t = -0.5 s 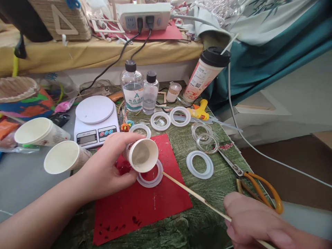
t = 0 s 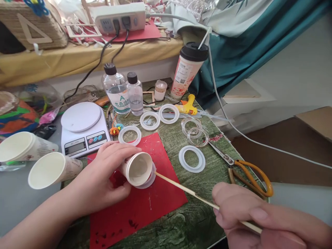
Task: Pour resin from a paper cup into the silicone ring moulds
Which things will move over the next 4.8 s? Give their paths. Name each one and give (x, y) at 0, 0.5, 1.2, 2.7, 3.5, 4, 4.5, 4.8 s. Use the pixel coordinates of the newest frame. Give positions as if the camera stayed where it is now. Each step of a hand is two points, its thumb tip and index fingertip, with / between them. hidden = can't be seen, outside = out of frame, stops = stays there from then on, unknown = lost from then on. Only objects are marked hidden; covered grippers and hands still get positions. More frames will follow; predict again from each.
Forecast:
paper cup of resin: (137, 169) (139, 171) (139, 172) (138, 172) (135, 168) (116, 151) (121, 150) (122, 151)
long wooden stick: hidden (238, 212) (249, 212) (262, 218) (263, 217) (256, 215) (244, 208) (229, 204)
left hand: (126, 174)/(142, 155) (126, 177)/(145, 158) (128, 177)/(146, 159) (127, 174)/(142, 157) (127, 170)/(139, 152) (119, 159)/(114, 132) (118, 159)/(117, 133) (118, 159)/(121, 135)

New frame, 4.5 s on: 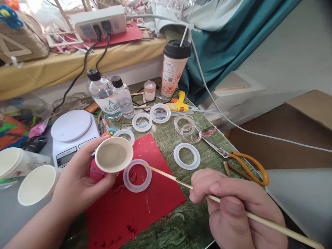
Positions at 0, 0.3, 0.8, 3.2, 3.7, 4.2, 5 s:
paper cup of resin: (114, 156) (115, 156) (111, 165) (106, 173) (111, 176) (123, 182) (130, 177)
long wooden stick: (228, 204) (215, 201) (207, 192) hidden hidden (222, 191) (233, 186)
left hand: (112, 165)/(108, 139) (111, 166)/(112, 141) (107, 174)/(109, 149) (103, 183)/(98, 153) (106, 184)/(106, 156) (111, 187)/(121, 165) (120, 181)/(131, 162)
right hand: (224, 196)/(208, 192) (221, 196)/(207, 190) (215, 185)/(203, 182) unknown

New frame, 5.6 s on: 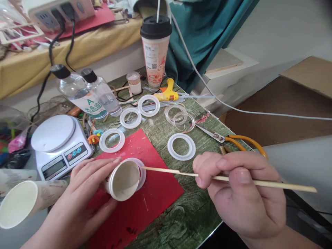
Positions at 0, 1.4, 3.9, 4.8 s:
paper cup of resin: (122, 181) (123, 183) (86, 166) (85, 166)
long wooden stick: (228, 179) (222, 175) hidden (199, 186)
white silicone ring mould: (133, 174) (133, 174) hidden (142, 153)
left hand: (113, 184)/(121, 165) (112, 187)/(121, 167) (98, 168)/(83, 154) (95, 168)/(84, 155)
right hand: (234, 168)/(220, 168) (226, 161)/(214, 164) unknown

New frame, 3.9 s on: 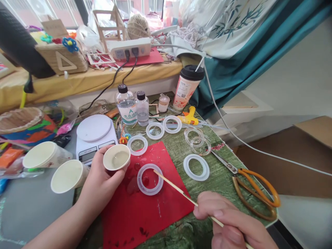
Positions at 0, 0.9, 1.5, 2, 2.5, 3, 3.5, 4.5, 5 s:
paper cup of resin: (117, 159) (117, 159) (117, 160) (116, 159) (116, 159) (109, 157) (111, 158) (118, 159) (116, 166)
long wooden stick: hidden (220, 199) (222, 170) (238, 166) (227, 171) (266, 192) (233, 196) (199, 200) (210, 226)
white silicone ring mould: hidden (161, 162) (169, 146) (178, 143) stops
white silicone ring mould: (196, 167) (196, 167) (196, 167) (196, 167) (196, 167) (196, 167) (196, 167) (172, 187) (164, 204)
left hand: (127, 163)/(114, 149) (126, 163)/(115, 150) (126, 163)/(114, 150) (127, 163)/(113, 149) (126, 162)/(113, 149) (123, 161)/(105, 145) (124, 163)/(108, 142) (125, 169)/(110, 141) (123, 179)/(114, 142)

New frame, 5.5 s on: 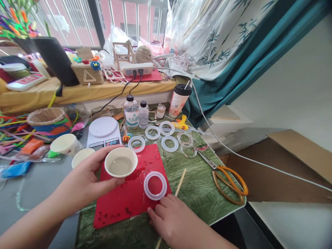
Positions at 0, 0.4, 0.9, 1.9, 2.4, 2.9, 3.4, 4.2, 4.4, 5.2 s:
paper cup of resin: (121, 164) (124, 176) (128, 189) (131, 190) (131, 190) (130, 190) (130, 191) (135, 190) stops
long wooden stick: (171, 207) (180, 212) (210, 192) (193, 190) (195, 193) (208, 206) (202, 201) (193, 181) (194, 182) (200, 189)
left hand: (125, 175)/(122, 148) (125, 183)/(122, 161) (123, 198)/(124, 176) (125, 196)/(131, 176) (123, 196)/(130, 175) (123, 195)/(129, 176) (123, 197)/(129, 177) (127, 196)/(135, 176) stops
right hand: (152, 214)/(150, 213) (157, 238)/(166, 239) (237, 184)/(209, 189) (205, 176)/(195, 187) (207, 179)/(195, 190) (215, 198)/(198, 202) (195, 186)/(186, 197) (202, 165)/(194, 180) (203, 166)/(194, 180) (207, 178)/(196, 189)

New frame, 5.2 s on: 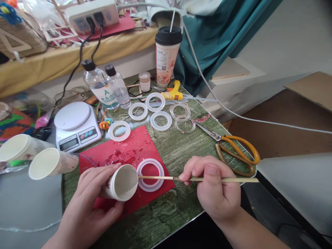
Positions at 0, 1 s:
long wooden stick: (198, 179) (202, 188)
right hand: (207, 162)/(192, 178) (209, 174)/(194, 187)

